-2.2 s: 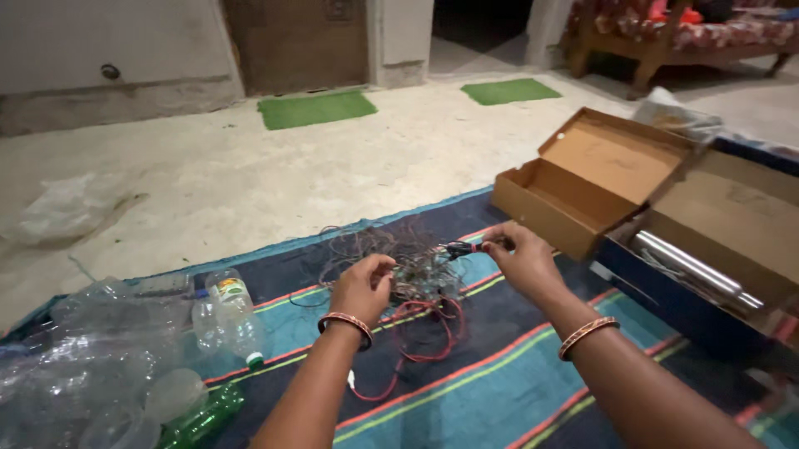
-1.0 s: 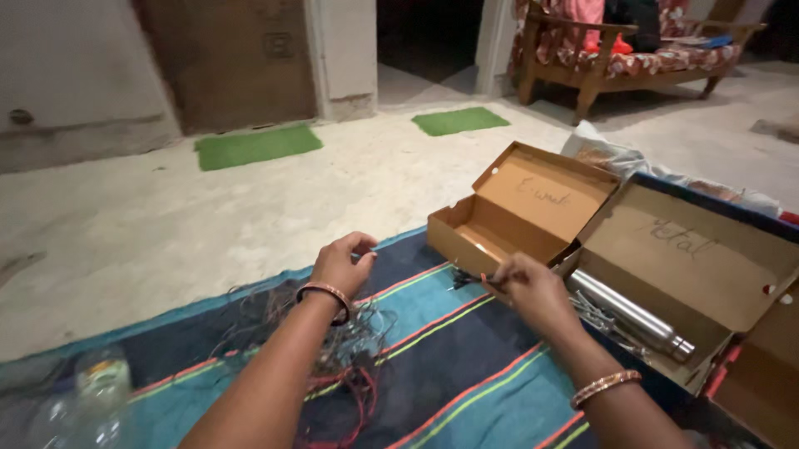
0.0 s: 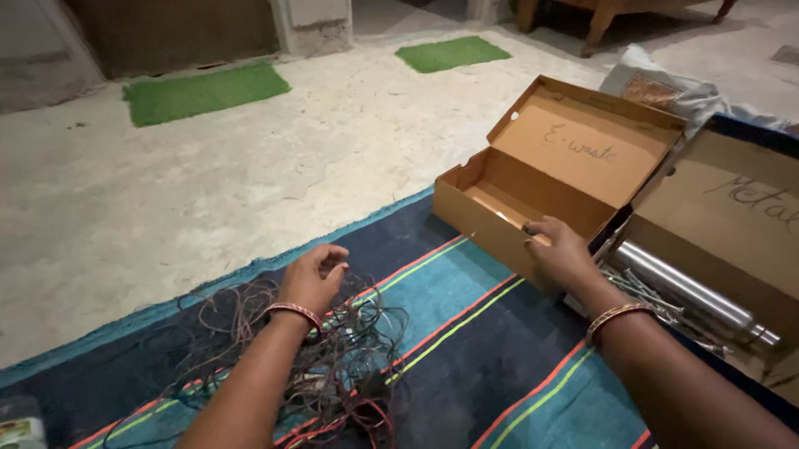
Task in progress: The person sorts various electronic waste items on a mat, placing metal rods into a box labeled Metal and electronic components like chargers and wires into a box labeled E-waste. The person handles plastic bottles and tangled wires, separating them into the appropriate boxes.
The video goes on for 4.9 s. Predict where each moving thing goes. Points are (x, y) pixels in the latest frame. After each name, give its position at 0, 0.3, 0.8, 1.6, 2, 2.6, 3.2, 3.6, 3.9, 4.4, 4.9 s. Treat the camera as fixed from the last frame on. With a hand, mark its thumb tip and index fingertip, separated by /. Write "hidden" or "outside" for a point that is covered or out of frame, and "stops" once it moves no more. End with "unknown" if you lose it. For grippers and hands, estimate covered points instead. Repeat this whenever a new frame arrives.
black plug charger with thin cord: (372, 384) (372, 384) (372, 384) (372, 384) (372, 384) (372, 384) (372, 384) (384, 379) (397, 361) (319, 320) (256, 341)
tangle of thin wires: (300, 343) (300, 343) (300, 343) (279, 351) (289, 349) (288, 351) (295, 349) (282, 354) (290, 353) (280, 349) (280, 349)
left hand: (344, 266)/(344, 254) (328, 273)/(328, 262) (236, 310)/(238, 299) (233, 347)/(231, 335) (250, 342)/(248, 327) (272, 340)/(260, 314) (222, 319)/(232, 298) (238, 328)/(241, 307) (260, 335)/(256, 317) (296, 335)/(286, 294) (296, 330)/(276, 305)
right hand: (530, 241)/(532, 226) (485, 264)/(488, 246) (397, 297)/(398, 277) (333, 339)/(326, 323) (369, 343)/(371, 331) (333, 292)/(333, 269) (396, 330)/(390, 317) (386, 392)/(383, 365) (394, 370)/(397, 350) (356, 311)/(357, 276) (330, 367)/(325, 319)

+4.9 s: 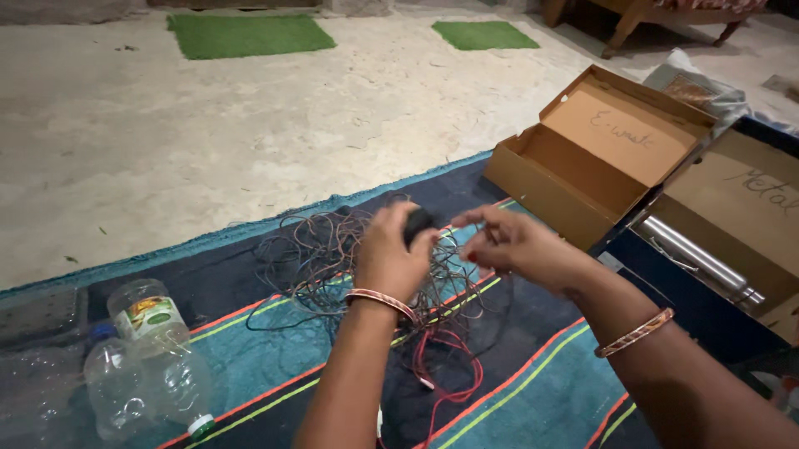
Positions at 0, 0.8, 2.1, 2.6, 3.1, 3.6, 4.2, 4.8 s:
black plug charger with thin cord: (418, 227) (405, 206) (428, 226) (517, 216) (604, 192) (600, 201) (593, 213) (593, 213)
red USB cable: (447, 368) (447, 368) (447, 368) (447, 368) (447, 368) (447, 368) (447, 368) (428, 384)
tangle of thin wires: (356, 264) (356, 264) (356, 264) (356, 264) (356, 264) (356, 264) (362, 276) (370, 278)
left hand: (432, 231)/(413, 210) (385, 190)/(411, 195) (417, 223)/(425, 221) (400, 238)/(398, 225) (403, 237)/(406, 226) (414, 258)/(401, 232) (399, 315)/(397, 271) (405, 301)/(399, 270)
right hand: (470, 257)/(455, 225) (442, 281)/(435, 282) (431, 238)/(435, 206) (523, 218)/(520, 206) (611, 183)/(606, 189) (575, 202)/(571, 197) (459, 289)/(455, 278) (441, 365)/(438, 318)

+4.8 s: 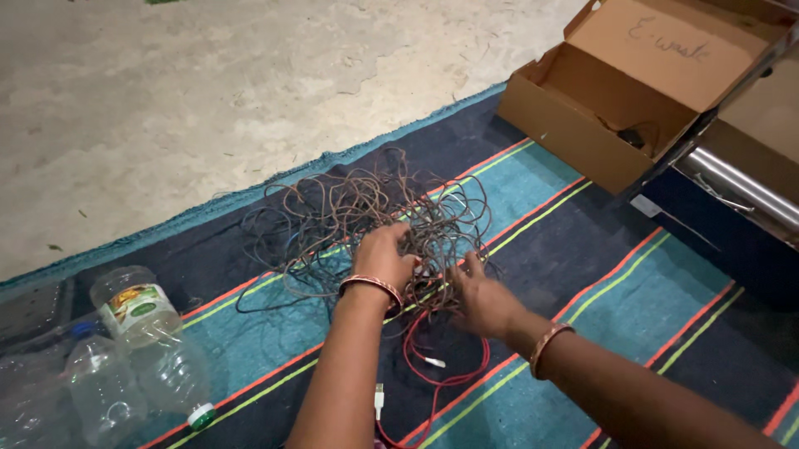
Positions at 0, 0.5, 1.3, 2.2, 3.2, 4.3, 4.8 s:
red USB cable: (446, 350) (535, 265) (615, 192) outside (703, 131) (648, 119) (634, 108)
tangle of thin wires: (375, 239) (374, 237) (351, 226) stops
left hand: (415, 262)/(405, 228) (418, 244)/(404, 205) (524, 163)/(532, 158) (628, 147)/(624, 89) (523, 33)/(542, 29) (564, 113)/(587, 117) (575, 119)/(573, 123)
right hand: (460, 322)/(454, 273) (532, 222)/(537, 199) (590, 178)/(575, 148) (715, 129)/(675, 120) (679, 159)/(656, 169) (617, 155)/(661, 79) (627, 155)/(624, 123)

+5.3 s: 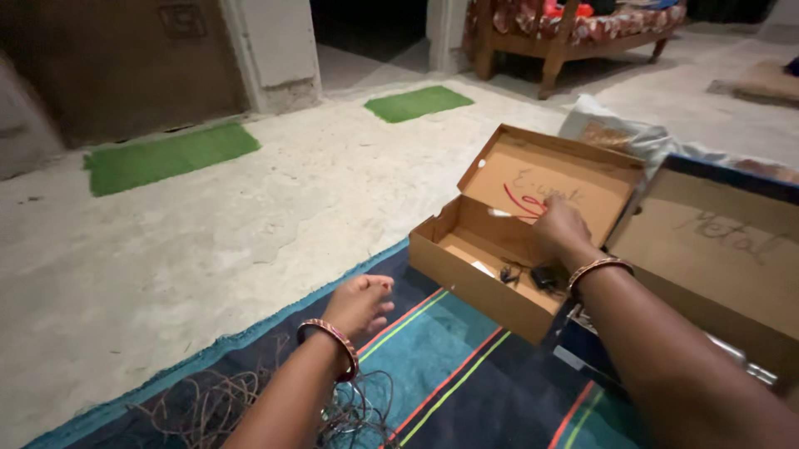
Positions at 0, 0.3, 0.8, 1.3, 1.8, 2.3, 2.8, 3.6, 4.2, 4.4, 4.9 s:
red USB cable: (527, 206) (518, 245) (532, 294) stops
tangle of thin wires: (262, 412) (262, 412) (238, 446) (252, 416) outside outside outside outside outside outside outside
coiled black cable bundle: hidden hidden hidden hidden hidden hidden hidden hidden hidden (310, 420) (210, 435)
left hand: (384, 285)/(390, 285) (391, 326)/(387, 318) (377, 442)/(367, 394) (360, 410)/(378, 376) (328, 402)/(339, 385) (303, 348)/(314, 342) (199, 432)/(201, 398) (177, 444)/(182, 421) (189, 440)/(189, 421) (182, 440)/(187, 420) (217, 448)/(220, 431)
right hand: (540, 220)/(546, 201) (519, 266)/(548, 228) (526, 281)/(525, 276) (583, 273)/(572, 267) (526, 293)/(531, 290) (402, 366)/(406, 339) (345, 368)/(354, 367) outside/(303, 442) outside/(308, 442) (307, 418)/(322, 403) (242, 425)/(234, 411)

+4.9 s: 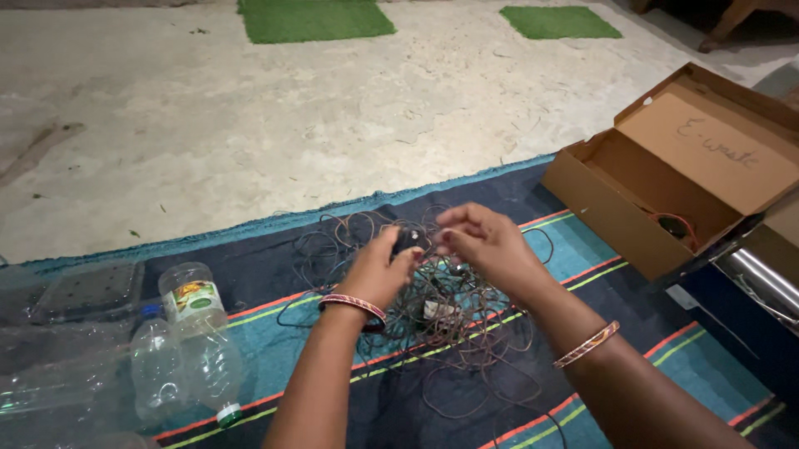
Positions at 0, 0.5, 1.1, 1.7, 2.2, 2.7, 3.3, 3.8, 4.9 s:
tangle of thin wires: (418, 297) (416, 287) (421, 296) (425, 282) (415, 282) (425, 290) (417, 281) (414, 277) (404, 284)
coiled black cable bundle: (407, 242) (389, 243) (382, 244) (390, 242) (405, 248) (384, 239) (448, 251) (412, 215) (441, 275)
black power adapter with pale label: (439, 312) (439, 312) (439, 320) (469, 280) (461, 279) (486, 260) (512, 205) (514, 219) (484, 253)
left hand: (416, 251)/(411, 242) (402, 248)/(395, 250) (394, 250)/(387, 251) (413, 252)/(399, 245) (424, 264)/(409, 244) (405, 247)/(392, 237) (468, 269)/(455, 245) (437, 219)/(434, 219) (444, 293)/(427, 269)
right hand: (447, 236)/(439, 226) (446, 305)/(449, 300) (443, 343)/(449, 309) (479, 299)/(470, 268) (485, 296)/(463, 259) (490, 269)/(486, 244) (523, 209)/(532, 170) (519, 230)/(531, 191) (486, 252)/(495, 236)

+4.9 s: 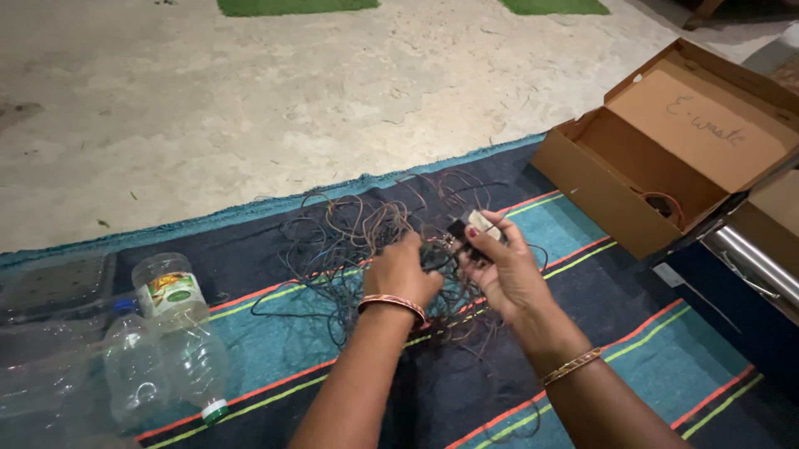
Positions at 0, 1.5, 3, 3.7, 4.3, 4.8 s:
tangle of thin wires: (393, 268) (391, 276) (388, 279) (391, 274) (388, 286) (389, 283)
coiled black cable bundle: (431, 258) (414, 212) (428, 226) (417, 240) (436, 235) (428, 256)
black power adapter with pale label: (474, 234) (481, 241) (461, 253) (529, 227) (467, 255) (490, 230)
left hand: (434, 277)/(416, 252) (437, 215)/(431, 217) (452, 240)/(444, 234) (441, 234)/(425, 231) (455, 248)/(442, 248) (453, 271)/(447, 276)
right hand: (476, 234)/(485, 218) (494, 230)/(488, 216) (469, 228)/(450, 228) (556, 208)/(537, 203) (483, 237)/(458, 229) (523, 211)/(504, 211)

